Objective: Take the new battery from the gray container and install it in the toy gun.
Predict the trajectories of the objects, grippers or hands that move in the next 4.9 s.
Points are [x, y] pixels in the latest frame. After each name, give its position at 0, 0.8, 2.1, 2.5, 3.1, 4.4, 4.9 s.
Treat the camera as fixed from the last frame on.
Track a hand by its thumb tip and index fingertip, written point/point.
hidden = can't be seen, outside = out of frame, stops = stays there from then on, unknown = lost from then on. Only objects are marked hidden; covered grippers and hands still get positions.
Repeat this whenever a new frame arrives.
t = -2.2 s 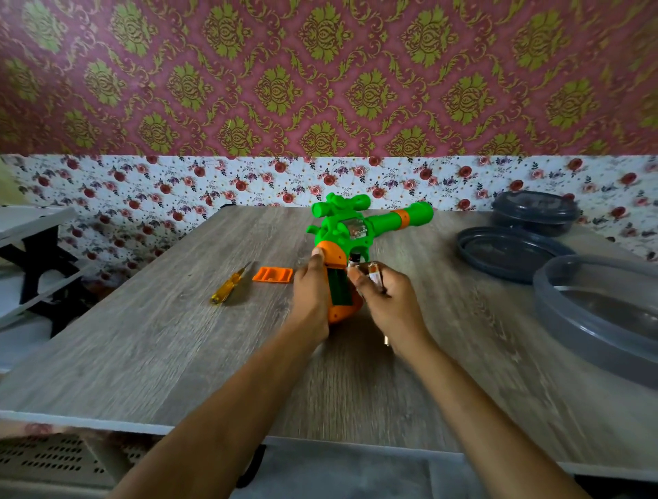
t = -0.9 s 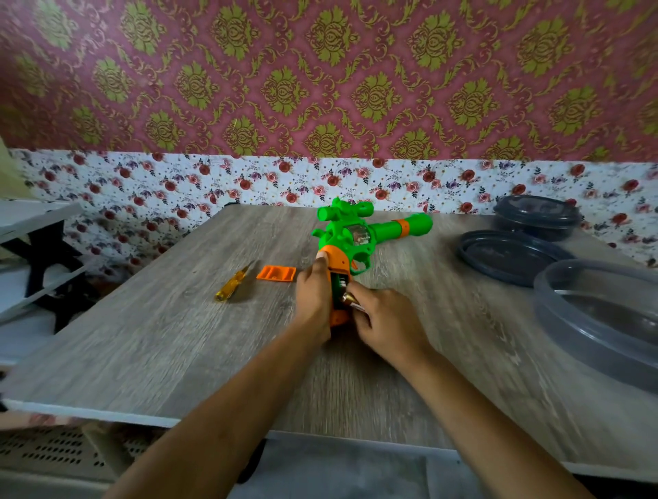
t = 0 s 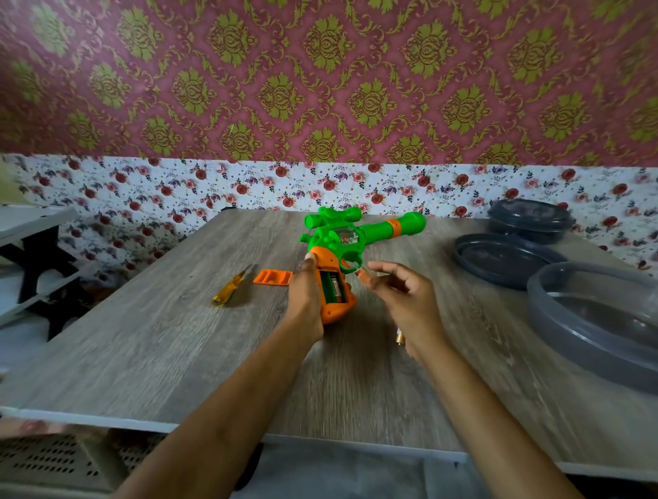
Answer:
green and orange toy gun: [347, 245] [345, 244] [327, 247] [333, 246] stops
AA battery: hidden [339, 288] [323, 277] [325, 279] [328, 280] hidden hidden
AA battery: hidden hidden [380, 299] [388, 286] [374, 262] [332, 287] [323, 281]
left hand: [315, 254]/[328, 268] [315, 255]/[336, 267] [300, 257]/[314, 263] [305, 256]/[314, 264] [308, 255]/[318, 267] [309, 253]/[329, 263] [306, 255]/[321, 264]
right hand: [362, 271]/[365, 263] [346, 290]/[332, 268] [383, 248]/[370, 263] [382, 273]/[379, 269] [373, 265]/[367, 242] [332, 290]/[328, 285] [323, 283]/[337, 242]

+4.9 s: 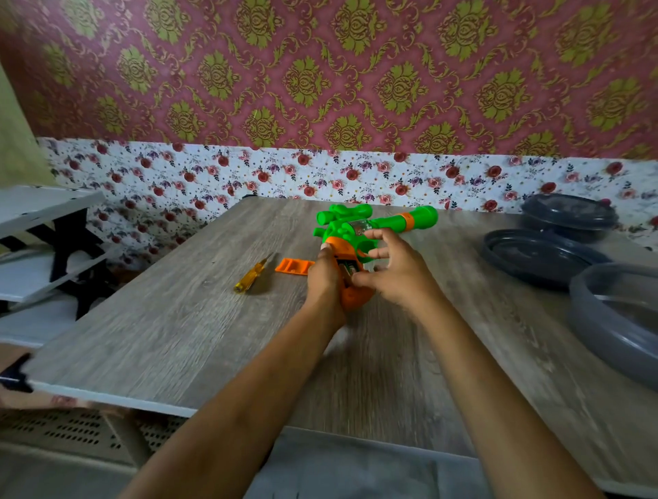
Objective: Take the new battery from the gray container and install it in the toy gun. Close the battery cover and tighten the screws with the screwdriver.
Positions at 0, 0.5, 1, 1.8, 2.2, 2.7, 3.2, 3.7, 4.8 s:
green and orange toy gun: [359, 236] [365, 228] [383, 236] [392, 238] [405, 231] [407, 238] [396, 218] [391, 214] [416, 215]
AA battery: hidden [357, 269] [365, 276] [368, 276] [373, 264] [375, 267] hidden hidden hidden
AA battery: [347, 273] [349, 271] [358, 278] [361, 278] hidden hidden hidden hidden hidden
orange battery cover: [293, 266] [293, 266] [293, 266] [314, 242] [351, 255] [357, 262] [358, 266] [364, 268] [375, 262]
left hand: [330, 245]/[344, 255] [333, 243]/[352, 253] [342, 240]/[349, 265] [300, 244]/[303, 251] [343, 255]/[338, 238] [352, 261]/[346, 249] [351, 267]/[348, 248] [354, 269]/[351, 253] [307, 253]/[315, 242]
right hand: [348, 275]/[363, 233] [352, 278]/[358, 272] [358, 286]/[356, 288] [357, 284]/[361, 286] [362, 272]/[363, 276] [367, 277]/[360, 272] [361, 283]/[359, 263] [361, 286]/[361, 257] [376, 271]/[380, 258]

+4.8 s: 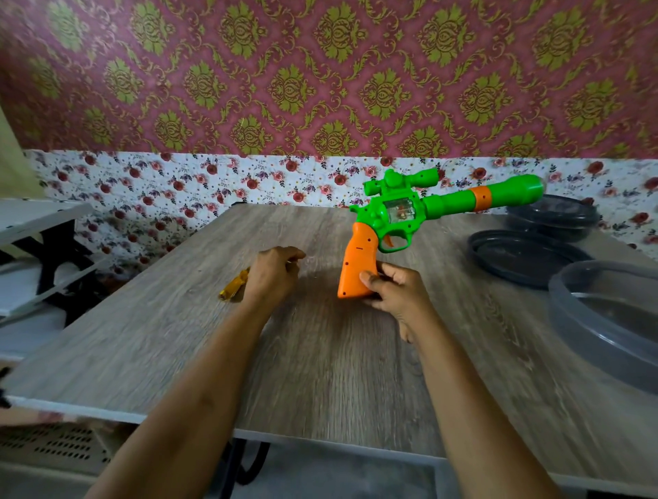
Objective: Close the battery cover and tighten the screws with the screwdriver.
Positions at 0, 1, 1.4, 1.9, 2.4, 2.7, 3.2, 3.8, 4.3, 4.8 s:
green and orange toy gun: [398, 218] [386, 218] [384, 218] [385, 219] [393, 220] [395, 222] [397, 224] [397, 226] [395, 224] [393, 223]
tiny metal screw: hidden hidden hidden hidden [316, 261] [321, 259] [331, 255] [346, 249] [342, 258] [344, 270]
left hand: [292, 259]/[301, 248] [315, 266]/[317, 262] [314, 268]/[317, 266] [312, 270]/[317, 266] [308, 250]/[313, 248] [309, 255]/[316, 254] [306, 259]/[313, 262] [339, 253]/[345, 247] [340, 265]/[341, 252] [344, 267]/[334, 250]

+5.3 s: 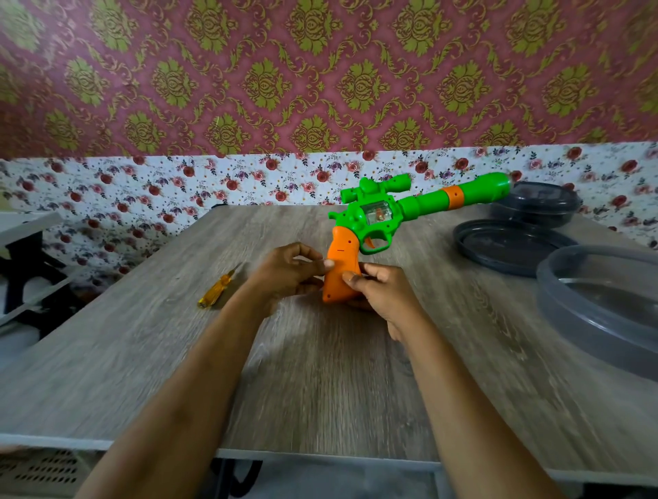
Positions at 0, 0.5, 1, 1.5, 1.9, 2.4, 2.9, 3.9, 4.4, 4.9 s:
green and orange toy gun: [376, 220] [376, 222] [363, 222] [358, 223] stops
yellow screwdriver: [219, 287] [219, 287] [224, 280] [229, 274] [254, 205] [294, 234] [300, 236] [308, 233] [302, 236] [306, 230]
left hand: [333, 262]/[324, 260] [328, 266]/[327, 263] [256, 263]/[245, 251] [232, 281]/[213, 284] [250, 196]/[240, 188] [297, 207]/[276, 194] [302, 210]/[281, 197] [298, 210]/[300, 189] [293, 212]/[288, 189] [293, 211]/[293, 184]
right hand: [344, 272]/[344, 263] [342, 273]/[342, 266] [336, 280]/[332, 270] [334, 279]/[333, 269] [334, 279]/[329, 275] [336, 280]/[333, 273] stops

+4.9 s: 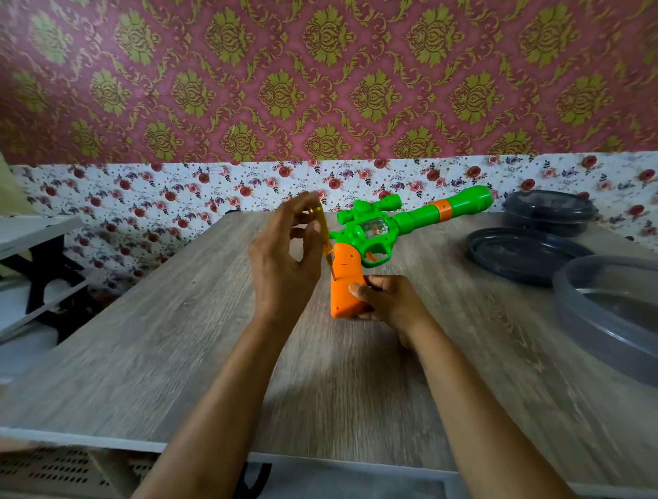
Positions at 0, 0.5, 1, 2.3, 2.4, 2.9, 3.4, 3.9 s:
green and orange toy gun: [374, 235] [373, 231] [375, 218] [396, 228] [394, 225] [388, 225] stops
orange battery cover: [347, 284] [347, 283] [348, 281] [356, 275] [355, 276] stops
yellow screwdriver: [324, 238] [321, 240] [320, 239] [330, 253] [333, 253] [330, 257] stops
left hand: [311, 219]/[311, 192] [309, 218]/[308, 192] [319, 221]/[316, 188] [330, 244]/[326, 219] [325, 242]/[333, 216] [334, 244]/[312, 223] [330, 241]/[322, 228] [328, 243]/[325, 226]

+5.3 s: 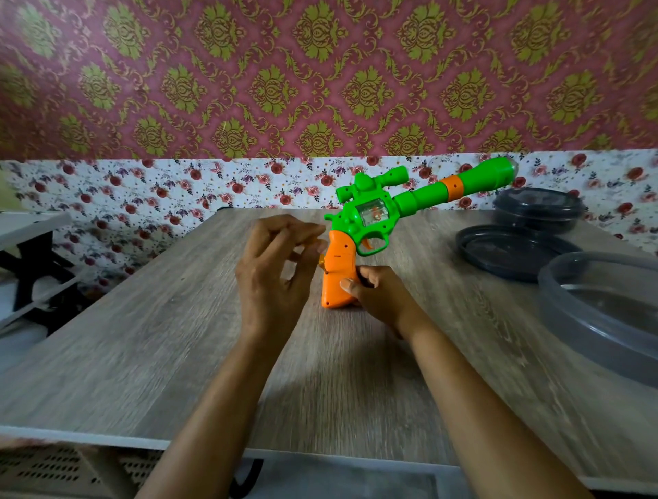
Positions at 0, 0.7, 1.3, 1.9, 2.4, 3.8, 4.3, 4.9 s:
yellow screwdriver: [318, 257] [312, 245] stops
left hand: [315, 238]/[317, 222] [300, 235]/[303, 208] [302, 238]/[309, 209] [317, 237]/[321, 216] [315, 241]/[319, 219] [296, 231]/[302, 208] [293, 238]/[304, 218] [291, 234]/[299, 208]

